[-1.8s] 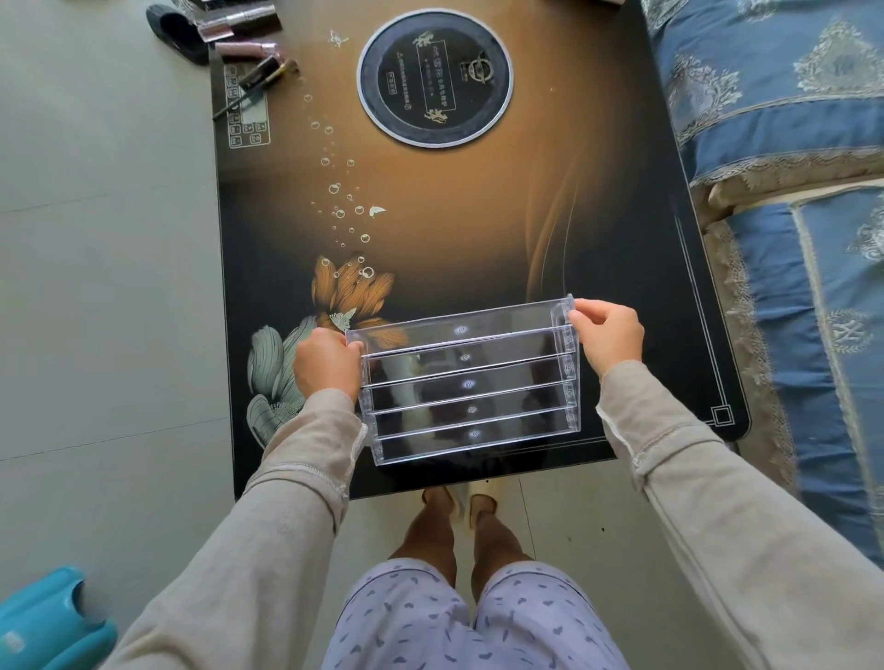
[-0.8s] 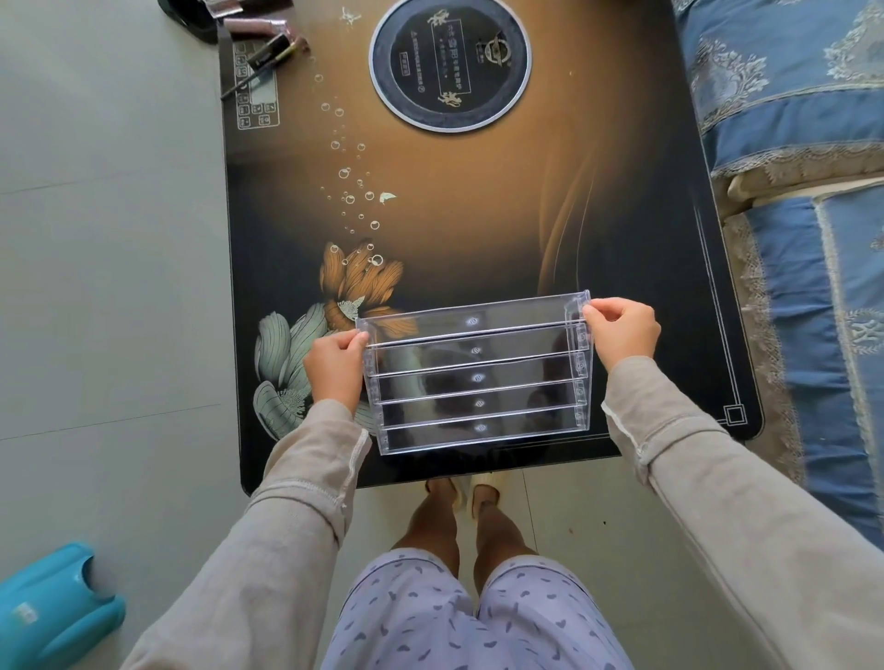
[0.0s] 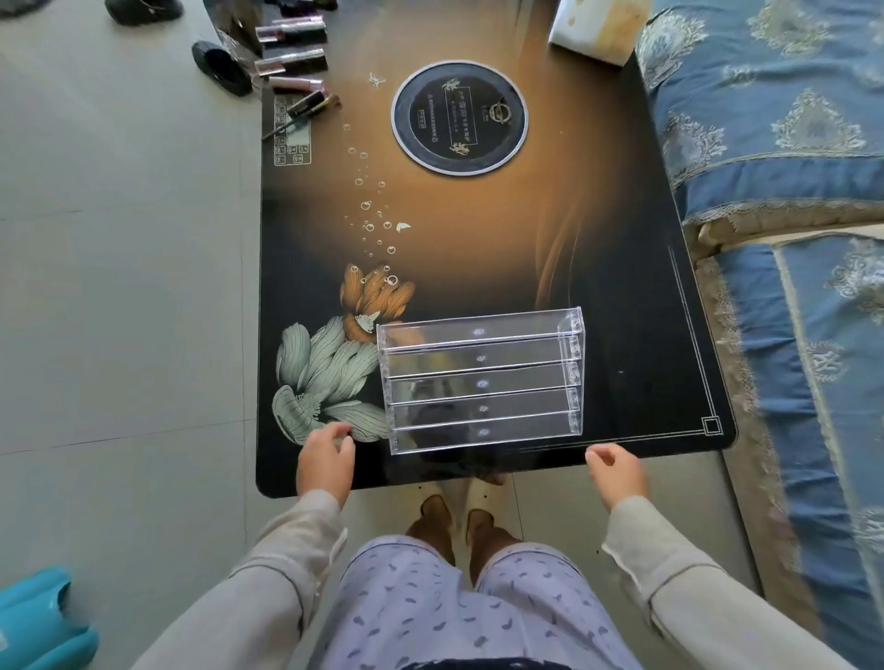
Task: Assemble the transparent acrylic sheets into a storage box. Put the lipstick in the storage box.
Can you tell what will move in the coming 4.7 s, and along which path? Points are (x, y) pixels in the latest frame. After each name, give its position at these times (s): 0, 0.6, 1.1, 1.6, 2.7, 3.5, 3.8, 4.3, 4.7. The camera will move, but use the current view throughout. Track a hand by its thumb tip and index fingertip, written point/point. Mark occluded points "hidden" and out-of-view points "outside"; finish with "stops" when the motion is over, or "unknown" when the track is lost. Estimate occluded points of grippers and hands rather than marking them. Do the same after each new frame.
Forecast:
left hand: (344, 438)/(347, 429) (368, 598)/(374, 589) outside outside outside outside outside (85, 46)/(81, 38) outside
right hand: (587, 455)/(581, 456) (593, 489)/(581, 504) (416, 529)/(409, 558) (323, 563)/(328, 566) (115, 402)/(123, 408) (126, 289)/(125, 295) (162, 190)/(150, 189) (210, 117)/(196, 109) (210, 104)/(192, 84)

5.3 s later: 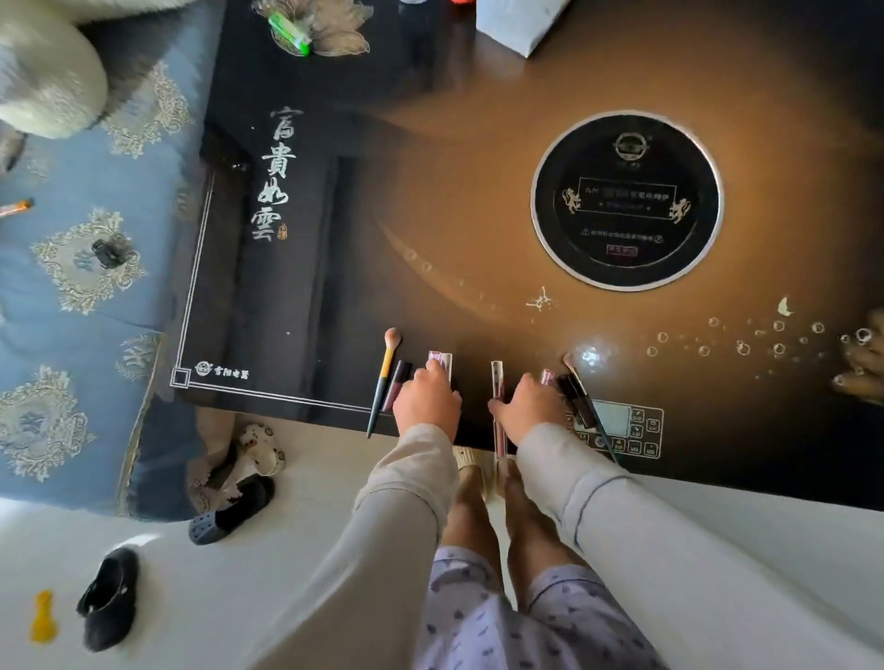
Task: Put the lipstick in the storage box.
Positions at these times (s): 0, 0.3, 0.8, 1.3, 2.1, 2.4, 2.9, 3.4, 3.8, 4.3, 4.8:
silver-capped red lip gloss: (446, 366) (446, 365) (473, 370) (417, 474) (552, 474) (671, 524) (840, 583) outside outside outside outside
silver-capped coral lip gloss: (499, 407) (497, 404) (505, 416) (652, 516) outside outside outside outside outside outside outside
left hand: (450, 386)/(431, 367) (444, 380)/(428, 361) (461, 385)/(456, 384) (413, 490)/(416, 497) (528, 477)/(529, 495) (649, 527)/(659, 544) (826, 584)/(840, 600) outside outside outside outside
right hand: (493, 397)/(518, 391) (488, 392)/(506, 398) (495, 398)/(505, 401) (638, 501)/(648, 510) outside outside outside outside outside outside outside

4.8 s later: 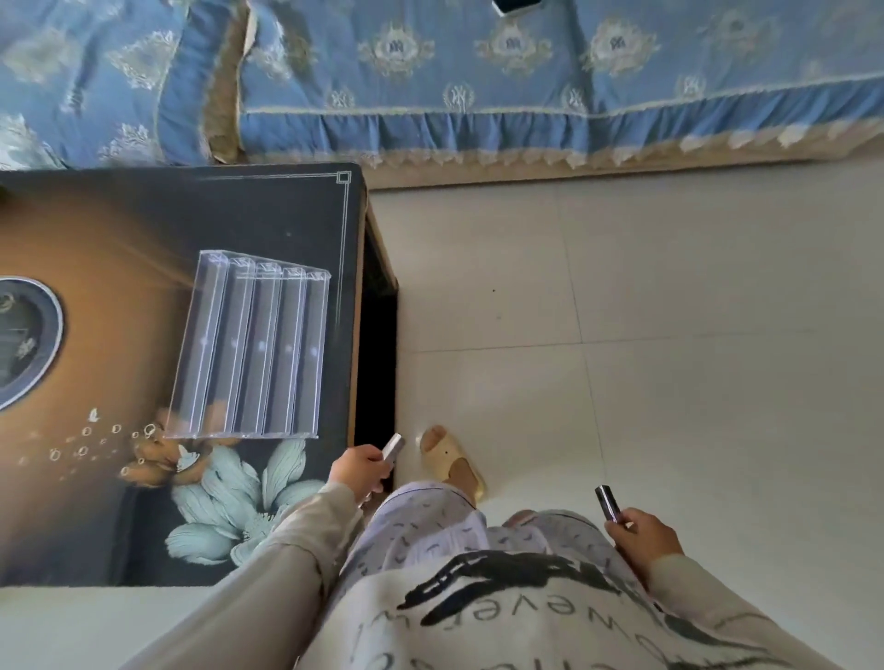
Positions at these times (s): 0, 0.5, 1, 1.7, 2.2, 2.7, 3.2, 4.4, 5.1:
silver-capped red lip gloss: (388, 453) (332, 384) (345, 431) (177, 358) (141, 361) (150, 363) stops
silver-capped coral lip gloss: (612, 512) (535, 339) (410, 238) (217, 258) (182, 262) (185, 277) stops
left hand: (383, 468)/(386, 474) (333, 399)/(331, 398) (363, 441)/(359, 431) (169, 348)/(164, 354) (147, 360)/(129, 357) (156, 360)/(142, 357) (157, 362)/(139, 357) (187, 383)/(146, 388) (404, 464)/(402, 458)
right hand: (606, 527)/(610, 537) (527, 343)/(534, 350) (405, 233)/(415, 234) (187, 248)/(185, 246) (169, 250)/(158, 254) (173, 266)/(162, 272) (170, 270)/(156, 276) (205, 256)/(180, 258) (379, 243)/(385, 250)

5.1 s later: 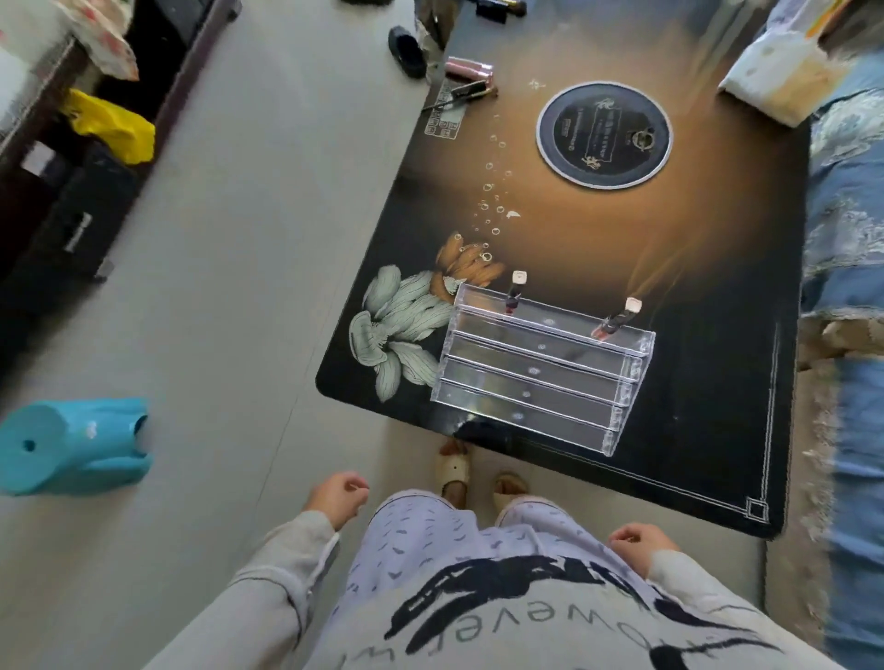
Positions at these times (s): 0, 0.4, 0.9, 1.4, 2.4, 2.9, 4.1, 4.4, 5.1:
left hand: (360, 496)/(369, 493) (385, 640)/(394, 633) outside (94, 633)/(84, 639) (84, 286)/(75, 281) (168, 90)/(167, 88) (409, 3)/(409, 19) (458, 21)/(459, 33) (472, 59)/(464, 62)
right hand: (621, 550)/(614, 549) (567, 519)/(563, 517) (436, 489)/(426, 501) (344, 481)/(347, 485) (260, 245)/(263, 252) (270, 210)/(273, 219) (407, 90)/(402, 83) (451, 47)/(446, 51) (474, 59)/(460, 75)

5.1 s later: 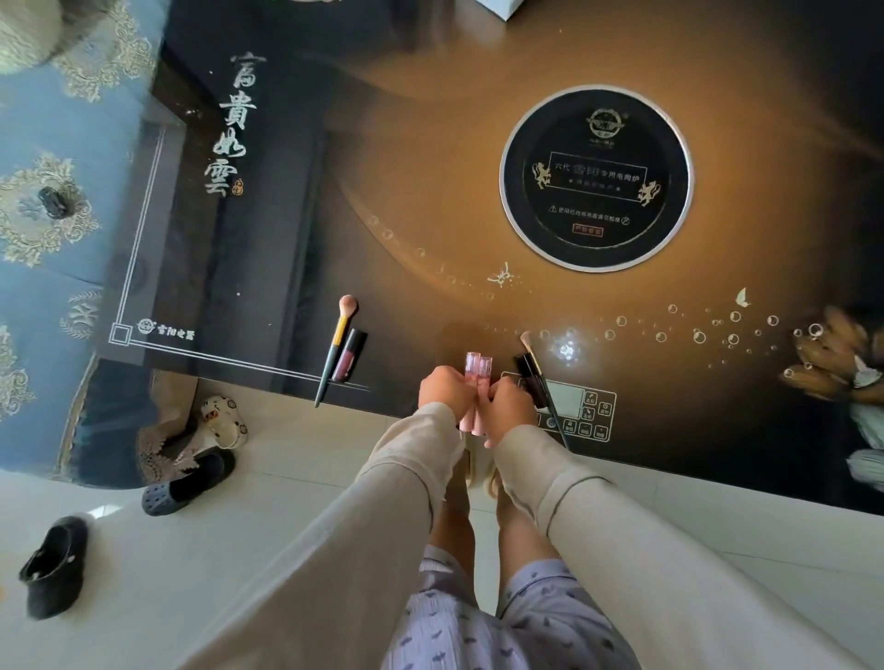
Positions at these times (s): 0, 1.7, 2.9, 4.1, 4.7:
pink lipstick tube: (470, 390) (555, 472) outside outside outside
pink lipstick tube: (483, 391) outside outside outside outside
left hand: (473, 381)/(475, 393) (556, 483)/(555, 465) outside outside outside
right hand: (482, 378)/(488, 398) outside outside outside outside

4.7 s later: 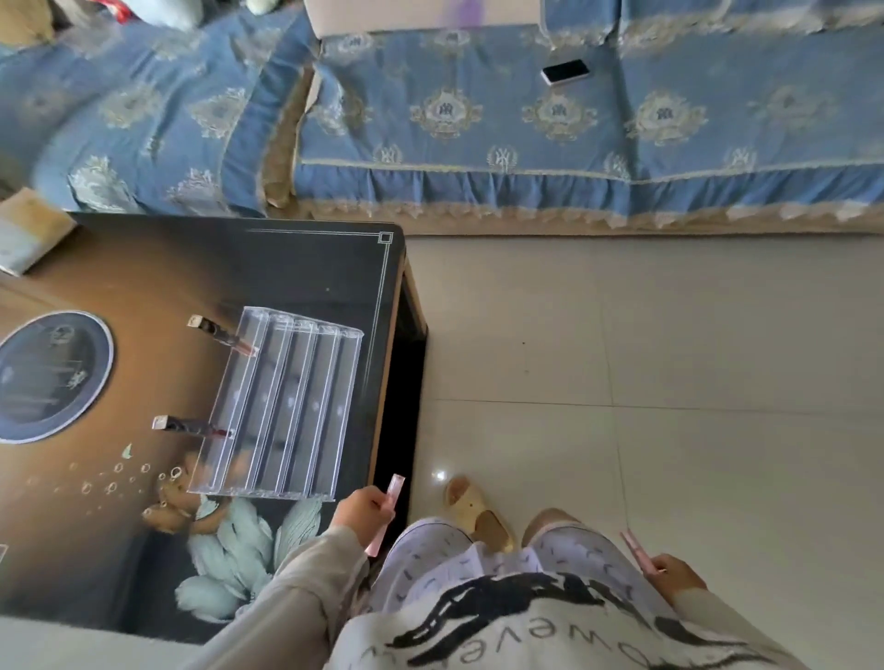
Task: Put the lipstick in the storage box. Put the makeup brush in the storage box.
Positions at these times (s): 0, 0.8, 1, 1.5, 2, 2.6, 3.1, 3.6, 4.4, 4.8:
pink lipstick tube: (385, 514) (372, 511) (400, 502) (316, 463) (203, 440) (226, 431) stops
pink lipstick tube: (639, 554) (472, 306) (448, 292) (363, 309) (244, 322) (248, 338) stops
left hand: (388, 503)/(384, 508) (373, 512)/(385, 523) (403, 505)/(418, 503) (320, 461)/(322, 457) (215, 426)/(214, 433) (232, 432)/(233, 431) (223, 427)/(234, 427) (239, 426)/(233, 426) (404, 557)/(411, 541) (450, 518)/(449, 513)
right hand: (639, 563)/(639, 579) (473, 308)/(486, 309) (453, 291)/(461, 292) (362, 317)/(366, 320) (248, 339)/(246, 334) (252, 345)/(254, 344) (256, 348)/(259, 345) (261, 350)/(258, 346) (432, 325)/(431, 326) (388, 324)/(396, 330)

